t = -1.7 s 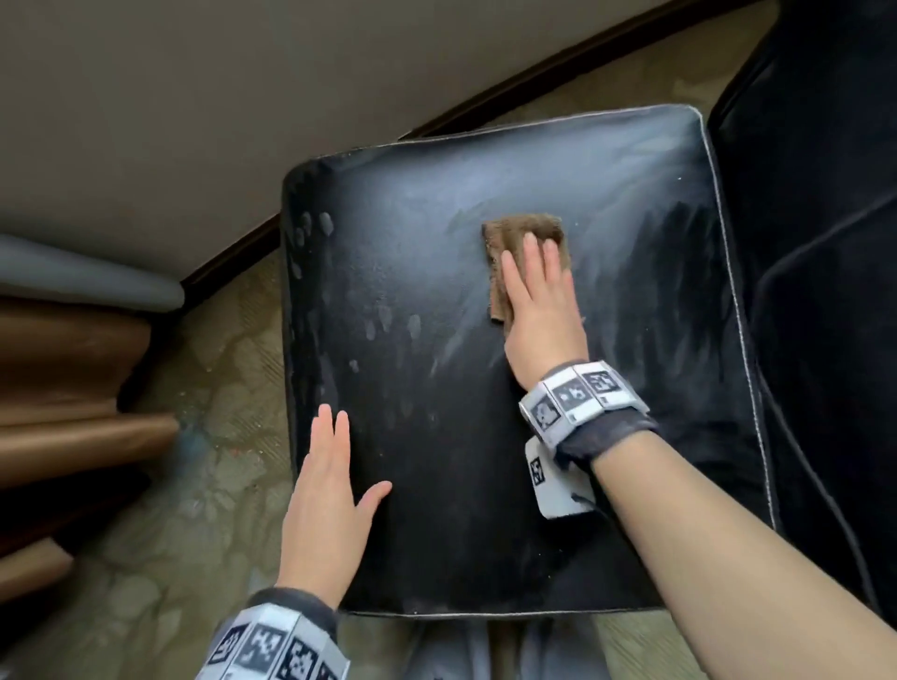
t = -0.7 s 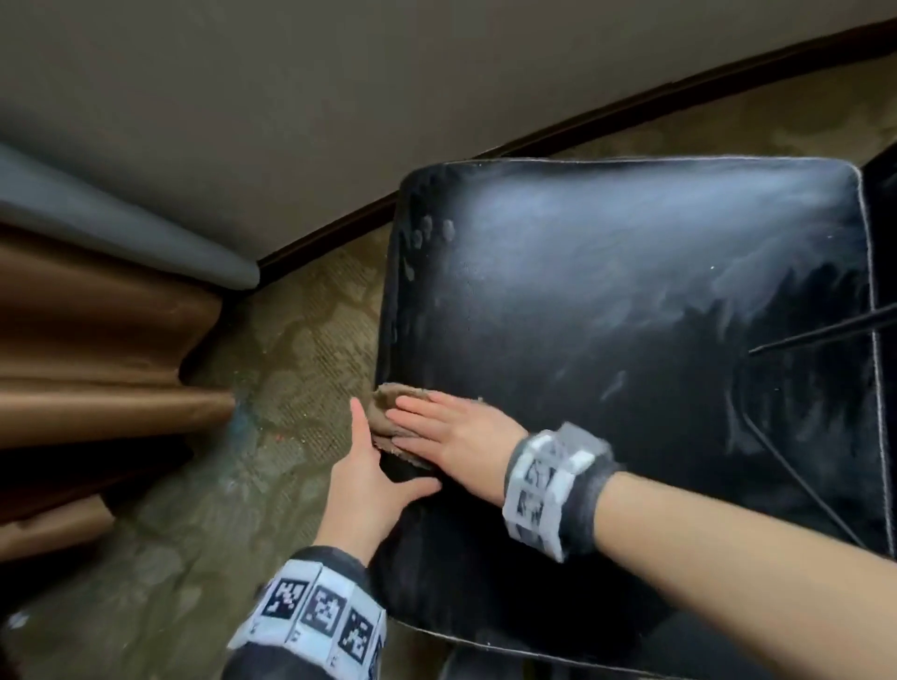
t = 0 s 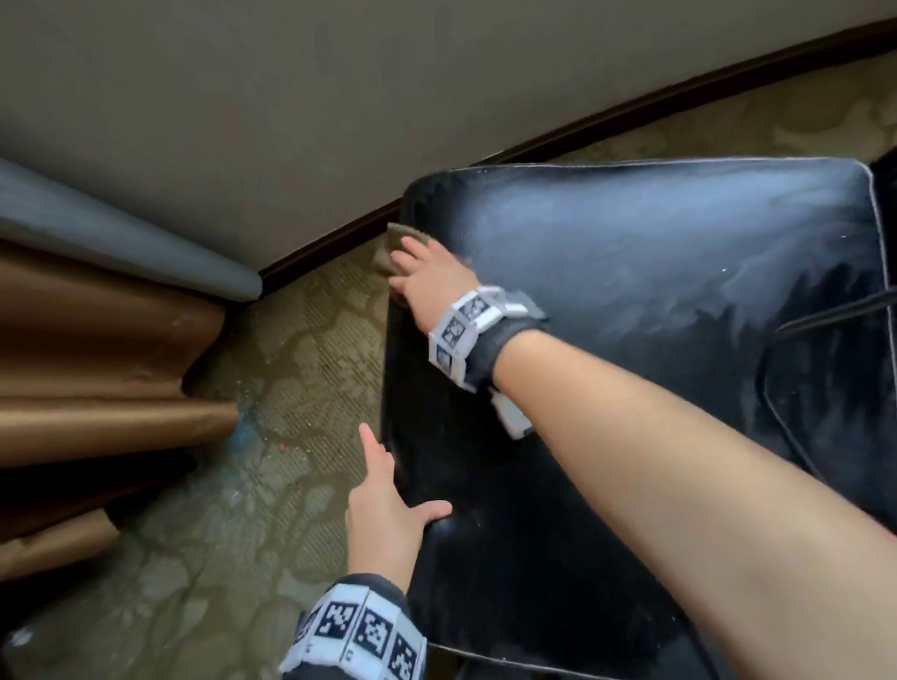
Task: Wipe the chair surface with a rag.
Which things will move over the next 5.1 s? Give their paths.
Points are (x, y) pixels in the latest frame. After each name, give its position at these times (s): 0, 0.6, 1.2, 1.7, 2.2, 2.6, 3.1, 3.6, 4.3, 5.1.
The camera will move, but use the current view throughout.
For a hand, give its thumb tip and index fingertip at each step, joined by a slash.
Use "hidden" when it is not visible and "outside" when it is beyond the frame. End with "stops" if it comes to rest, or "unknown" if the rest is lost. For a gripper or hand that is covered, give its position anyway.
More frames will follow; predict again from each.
brown cloth rag: (402, 252) (438, 618) (872, 585) (891, 628) (843, 634) (858, 499) (833, 385) hidden hidden hidden
black leather swivel chair: (659, 393) (659, 393) (659, 393) (659, 393) (659, 393) (659, 393) (659, 393) (659, 393) outside outside
left hand: (448, 506)/(360, 420) (407, 487)/(413, 417) (498, 527)/(461, 435) (506, 543)/(452, 433) (510, 544)/(453, 435) (631, 531)/(614, 394) (627, 535)/(617, 399) unknown
right hand: (402, 297)/(387, 283) (443, 626)/(418, 627) outside/(858, 580) outside outside/(829, 618) (801, 546)/(828, 481) (770, 462)/(805, 383) unknown

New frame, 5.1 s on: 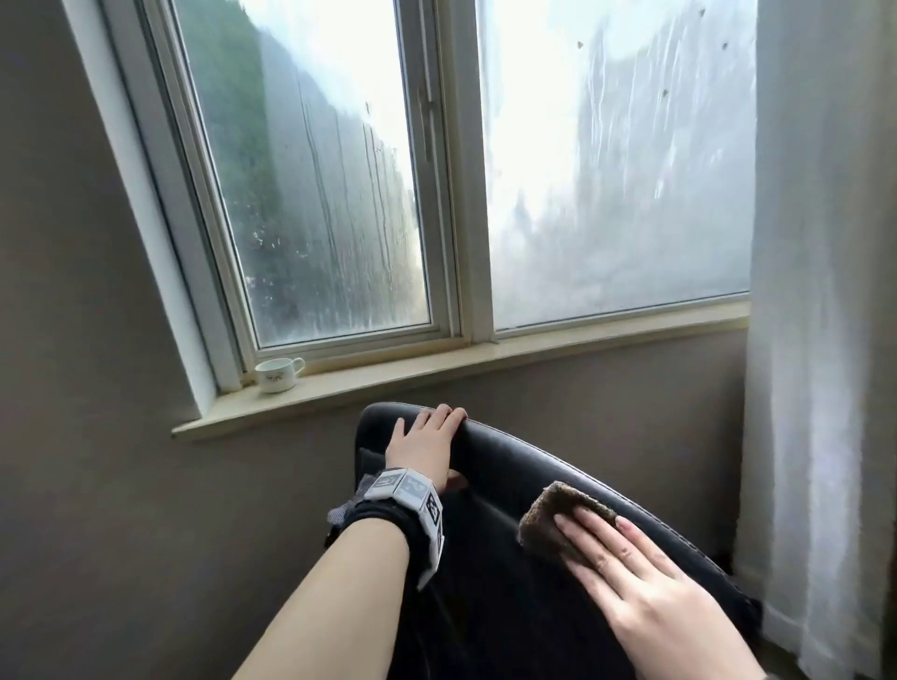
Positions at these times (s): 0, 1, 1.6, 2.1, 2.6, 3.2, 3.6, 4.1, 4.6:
brown cloth rag: (563, 520) (319, 441) outside outside hidden hidden hidden hidden outside
black leather swivel chair: (516, 575) (290, 584) outside outside outside outside outside stops
left hand: (459, 467)/(462, 400) (196, 549)/(177, 460) outside unknown
right hand: (600, 553)/(567, 532) (335, 489)/(312, 457) outside outside unknown

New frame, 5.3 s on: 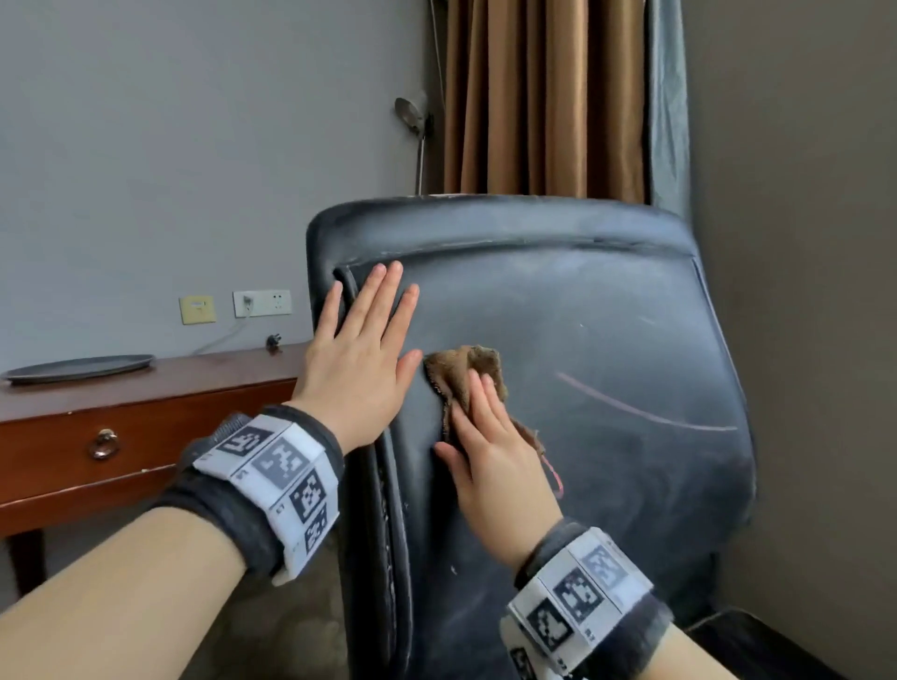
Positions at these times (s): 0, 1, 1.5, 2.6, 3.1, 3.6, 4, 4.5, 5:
brown cloth rag: (468, 387) (490, 431) (564, 385) (405, 398) (469, 407) (491, 482) (552, 479) (573, 470) (534, 514)
left hand: (413, 349)/(400, 292) (440, 384)/(437, 327) (446, 383)/(443, 329) (348, 352)/(417, 318) (357, 376)/(421, 321) (394, 383)/(422, 323) (478, 494)/(495, 438) (573, 507)/(581, 467) (539, 557)/(542, 515)
right hand: (449, 443)/(455, 408) (546, 498)/(487, 448) (580, 474)/(547, 387) (437, 428)/(394, 413) (524, 463)/(471, 439) (524, 531)/(484, 488) (543, 518)/(542, 489) (596, 529)/(597, 482) (575, 547)/(591, 482)

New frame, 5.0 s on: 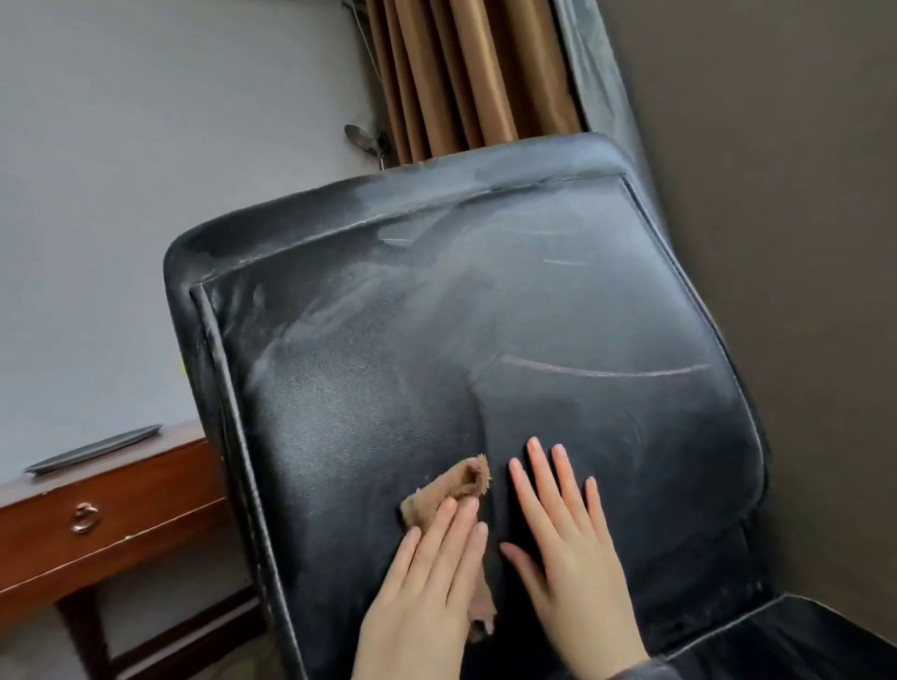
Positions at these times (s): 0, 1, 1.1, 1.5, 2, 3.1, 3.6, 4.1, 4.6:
brown cloth rag: (451, 515) (375, 506) (367, 500) (387, 474) (481, 471) (476, 291) (493, 228) (564, 223) (575, 252)
left hand: (454, 565)/(465, 513) (378, 583)/(391, 509) (375, 580)/(390, 513) (388, 557)/(410, 487) (475, 545)/(515, 474) (455, 345)/(511, 282) (484, 283)/(521, 207) (550, 276)/(594, 202) (558, 309)/(606, 243)
right hand: (506, 545)/(512, 464) (440, 620)/(450, 491) (438, 622)/(448, 493) (454, 612)/(489, 472) (506, 601)/(527, 459) (527, 522)/(549, 413) (524, 517)/(550, 404) (549, 523)/(579, 396) (567, 529)/(583, 412)

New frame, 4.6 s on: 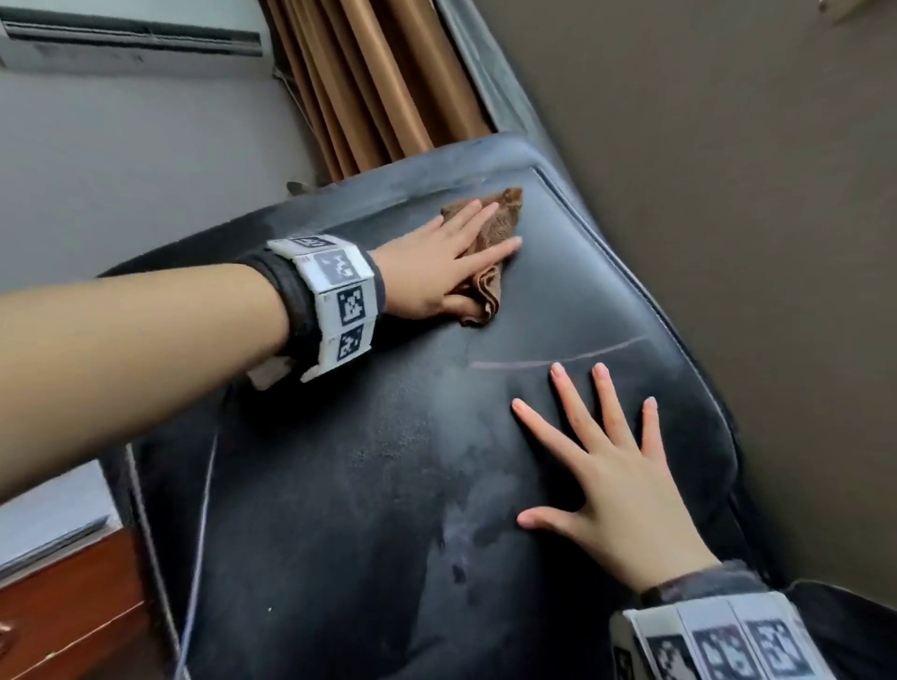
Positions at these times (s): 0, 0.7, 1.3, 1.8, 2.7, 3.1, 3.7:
brown cloth rag: (484, 250) (532, 217) (539, 334) (428, 303) (455, 403) (481, 404) (628, 351)
left hand: (478, 310)/(514, 237) (519, 257)/(555, 196) (521, 380)/(573, 335) (409, 347)/(452, 301) (457, 553)/(459, 374) (291, 516)/(327, 390) (297, 522)/(367, 380)
right hand: (521, 548)/(518, 413) (537, 493)/(553, 378) (640, 436)/(625, 392) (561, 477)/(549, 398) (466, 481)/(444, 404) (528, 462)/(485, 409) (659, 453)/(623, 362)

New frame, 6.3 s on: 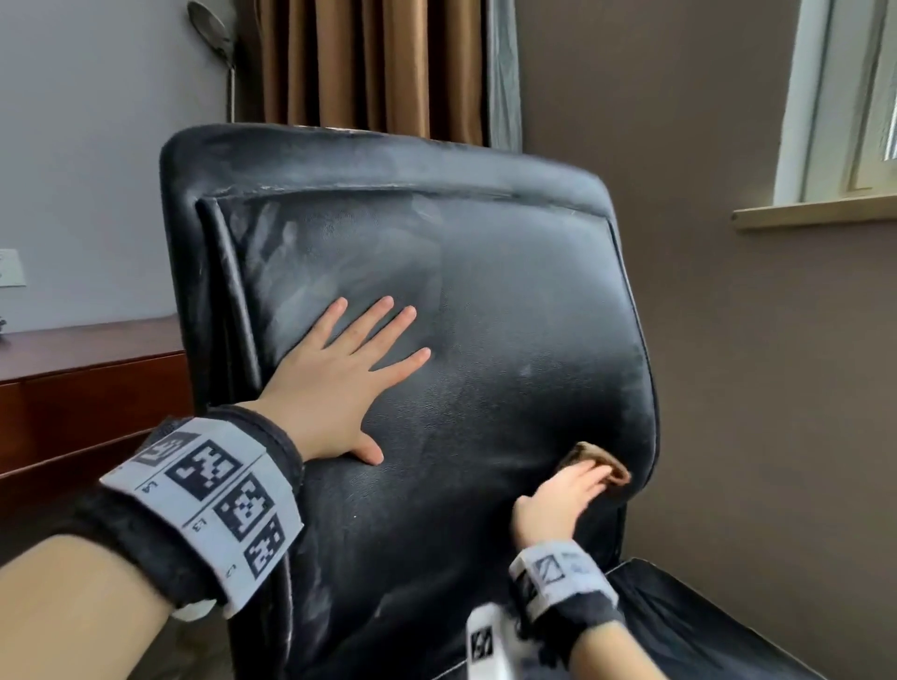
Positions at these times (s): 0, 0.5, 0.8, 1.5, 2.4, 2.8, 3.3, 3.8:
brown cloth rag: (596, 465) (621, 497) (597, 399) (455, 364) (309, 226) (263, 226) (325, 347) (437, 290)
left hand: (389, 450)/(433, 338) (393, 448)/(431, 336) (404, 451)/(443, 339) (324, 328)/(291, 176) (294, 302)/(253, 174) (293, 319)/(246, 179) (285, 330)/(240, 180) (288, 332)/(237, 184)
right hand: (520, 484)/(576, 446) (581, 502)/(611, 506) (551, 466)/(584, 395) (463, 446)/(439, 368) (376, 307)/(297, 215) (340, 272)/(255, 222) (396, 423)/(323, 362) (434, 389)/(426, 296)

